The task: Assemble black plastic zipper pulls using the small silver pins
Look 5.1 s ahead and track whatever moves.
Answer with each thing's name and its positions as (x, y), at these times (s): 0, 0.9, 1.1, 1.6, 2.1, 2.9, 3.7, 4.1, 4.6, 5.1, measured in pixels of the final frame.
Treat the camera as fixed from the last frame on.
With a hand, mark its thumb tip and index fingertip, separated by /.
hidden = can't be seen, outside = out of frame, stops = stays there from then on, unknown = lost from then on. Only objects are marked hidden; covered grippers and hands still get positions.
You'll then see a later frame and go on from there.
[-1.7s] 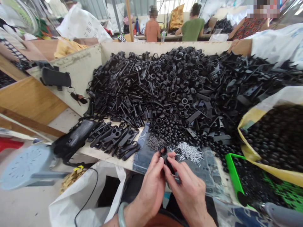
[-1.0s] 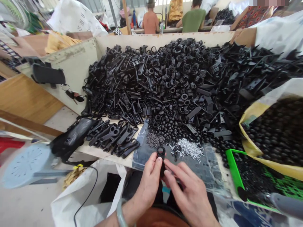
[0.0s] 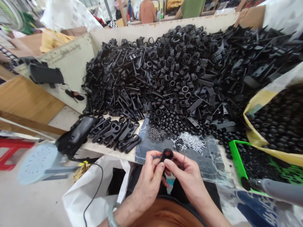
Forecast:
black plastic ring-ended pull: (164, 157) (169, 160) (169, 161) (173, 159) (170, 155) (172, 157) (169, 158) (136, 144) hidden hidden
thin silver metal pin: (184, 160) hidden hidden hidden (182, 153) hidden hidden hidden (153, 127) (158, 118)
left hand: (162, 161)/(161, 157) (166, 164)/(163, 149) (173, 170)/(174, 154) (170, 167)/(165, 153) (169, 160)/(174, 157) (169, 164)/(174, 161) (168, 156)/(175, 164) (135, 148)/(138, 142) (109, 126)/(110, 119) (108, 128)/(109, 121)
right hand: (165, 160)/(162, 156) (169, 160)/(163, 160) (167, 164)/(162, 161) (171, 157)/(166, 158) (171, 155)/(166, 151) (170, 160)/(165, 154) (175, 151)/(164, 151) (169, 153)/(164, 150) (146, 127)/(144, 128) (153, 122)/(154, 126)

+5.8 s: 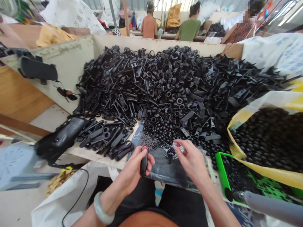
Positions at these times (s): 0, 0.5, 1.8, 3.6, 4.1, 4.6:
black plastic ring-ended pull: (144, 161) (152, 169) (151, 170) (159, 186) (164, 190) (161, 185)
left hand: (148, 148)/(149, 150) (153, 156)/(158, 159) (155, 158)/(159, 161) (164, 194)/(165, 193) (167, 197)/(166, 193) (164, 191)/(165, 194)

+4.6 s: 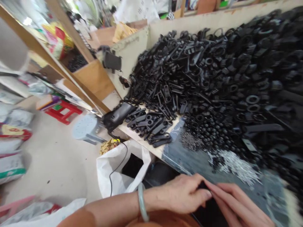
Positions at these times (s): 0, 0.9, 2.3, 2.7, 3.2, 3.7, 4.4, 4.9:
black plastic ring-ended pull: (203, 187) (214, 197) (189, 176) (188, 147) (188, 146) (193, 153) (198, 159) (199, 165)
thin silver metal pin: hidden hidden hidden (198, 149) (198, 149) (212, 157) (209, 159) (210, 163)
left hand: (207, 194)/(207, 198) (215, 201)/(225, 206) (202, 185)/(195, 178) (185, 147)/(186, 151) (185, 147)/(185, 150) (210, 154)/(199, 159) (217, 161)/(205, 165) (217, 165)/(203, 167)
right hand: (218, 197)/(204, 185) (219, 192)/(224, 170) (197, 174)/(191, 166) (201, 148)/(195, 147) (198, 149)/(194, 151) (217, 158)/(209, 155) (214, 161)/(206, 160) (216, 171)/(211, 165)

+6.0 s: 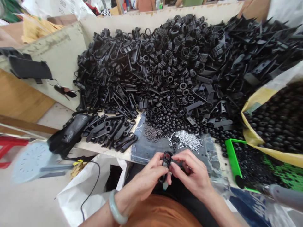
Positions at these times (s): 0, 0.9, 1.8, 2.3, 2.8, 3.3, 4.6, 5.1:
black plastic ring-ended pull: (165, 166) (163, 157) (162, 155) (160, 155) (159, 155) (150, 155) (149, 152) (151, 147)
thin silver metal pin: hidden hidden (167, 158) (165, 159) (163, 158) (207, 118) (196, 109) (191, 122)
flat black plastic lever piece: hidden hidden hidden hidden hidden hidden (193, 114) (195, 121)
left hand: (170, 171)/(171, 160) (170, 159)/(168, 160) (166, 155)/(166, 156) (165, 154)/(164, 155) (164, 154)/(164, 153) (158, 148)/(155, 148) (150, 145)/(151, 143) (151, 140)/(152, 137)
right hand: (175, 163)/(173, 161) (173, 162)/(166, 161) (179, 168)/(167, 158) (182, 166)/(168, 158) (180, 169)/(166, 159) (204, 123)/(204, 120) (197, 112)/(194, 107) (194, 122)/(195, 122)

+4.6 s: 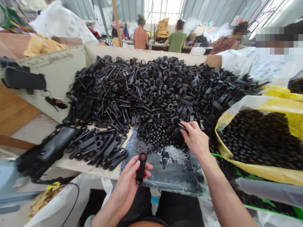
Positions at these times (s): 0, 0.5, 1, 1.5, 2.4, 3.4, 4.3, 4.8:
black plastic ring-ended pull: (141, 168) (143, 163) (148, 166) (149, 167) (151, 170) (133, 164) hidden hidden
thin silver metal pin: (182, 127) (179, 138) (174, 152) (168, 172) hidden (155, 162) (126, 127) (155, 128)
flat black plastic lever piece: (180, 131) (182, 137) (151, 175) (151, 172) (151, 173) (133, 164) hidden hidden
left hand: (142, 160)/(143, 158) (144, 156)/(145, 153) (148, 161)/(151, 158) (154, 167)/(153, 159) (154, 168)/(157, 166) (130, 168)/(135, 164) (93, 141)/(92, 137) (145, 157)/(148, 157)
right hand: (183, 129)/(181, 124) (181, 138)/(182, 139) (153, 172)/(151, 168) (154, 171)/(154, 172) (156, 174)/(158, 175) (143, 171)/(142, 157) (129, 132)/(129, 134) (149, 172)/(147, 179)

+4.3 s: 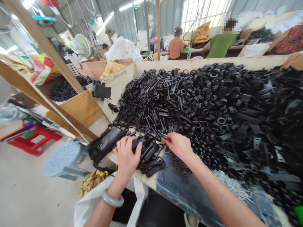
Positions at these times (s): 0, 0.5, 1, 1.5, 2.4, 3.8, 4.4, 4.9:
black plastic ring-ended pull: hidden (193, 189) (190, 193) (193, 195) (209, 217) (201, 214) (193, 216) (191, 218)
thin silver metal pin: (164, 135) (200, 142) (264, 155) (232, 151) hidden hidden (209, 201) (203, 189)
left hand: (138, 143)/(137, 139) (195, 176)/(194, 176) (198, 183)/(196, 181) (201, 186)/(200, 185) (212, 209)/(218, 209) (198, 216)/(201, 196) (209, 223)/(204, 213) (207, 220)/(201, 219)
right hand: (167, 140)/(167, 142) (200, 196)/(194, 202) (250, 155)/(243, 154) (223, 154)/(225, 160) (226, 216)/(216, 198) (207, 210)/(198, 197) (199, 201)/(188, 198) (198, 207)/(188, 196)

